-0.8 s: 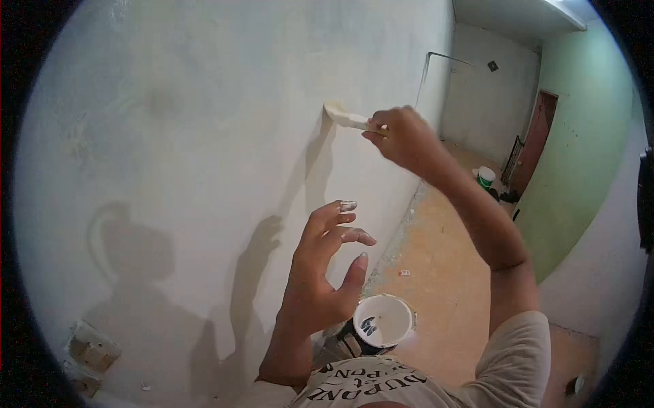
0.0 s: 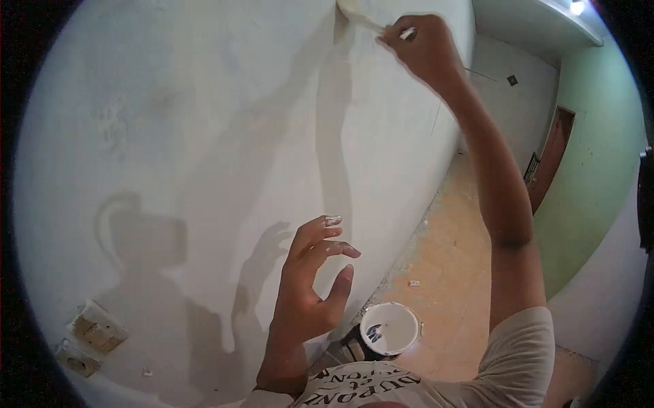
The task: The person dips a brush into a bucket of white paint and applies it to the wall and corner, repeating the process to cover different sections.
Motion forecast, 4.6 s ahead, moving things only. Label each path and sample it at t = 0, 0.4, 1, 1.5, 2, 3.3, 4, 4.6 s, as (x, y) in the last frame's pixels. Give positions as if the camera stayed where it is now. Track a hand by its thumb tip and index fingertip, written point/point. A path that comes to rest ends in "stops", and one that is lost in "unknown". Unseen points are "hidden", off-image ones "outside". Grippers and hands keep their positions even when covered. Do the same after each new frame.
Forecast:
paintbrush with yellow-orange handle: (370, 22) (359, 173) (370, 12) (373, 53) (383, 131) (357, 260) (378, 338) (369, 336)
left hand: (345, 273)/(351, 240) (345, 276)/(353, 261) (349, 273)/(350, 240) (349, 278)/(357, 242) (354, 280)/(363, 242) (355, 309)/(359, 297) (363, 341)/(362, 339) (364, 344)/(363, 342)
right hand: (385, 39)/(393, 35) (379, 177)/(382, 174) (389, 10)/outside (374, 77)/(380, 78) (400, 132)/(411, 127) (369, 263)/(376, 260) (382, 343)/(381, 345) (370, 335)/(369, 337)

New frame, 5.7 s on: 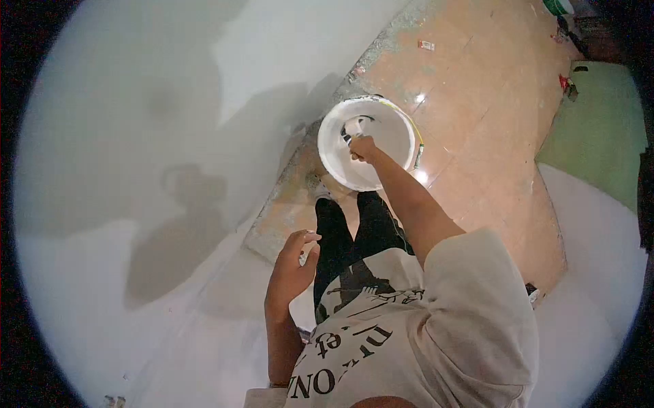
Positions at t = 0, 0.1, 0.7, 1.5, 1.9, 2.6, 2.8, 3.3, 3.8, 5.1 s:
paintbrush with yellow-orange handle: (355, 133) (347, 143) (342, 144) (341, 144) (340, 144) (387, 153) (411, 165) (448, 180) hidden hidden
left hand: (317, 248)/(317, 237) (318, 249)/(316, 239) (326, 258)/(325, 246) (343, 262)/(341, 249) (354, 263)/(352, 250) (404, 265)/(400, 244) (417, 278)/(414, 255) (411, 341)/(417, 310) unknown
right hand: (350, 144)/(351, 149) (353, 154)/(354, 151) (343, 156)/(350, 157) (361, 181)/(361, 178) (337, 149)/(343, 154) (407, 204)/(379, 167) (435, 223)/(404, 188) (454, 234)/(452, 205) unknown

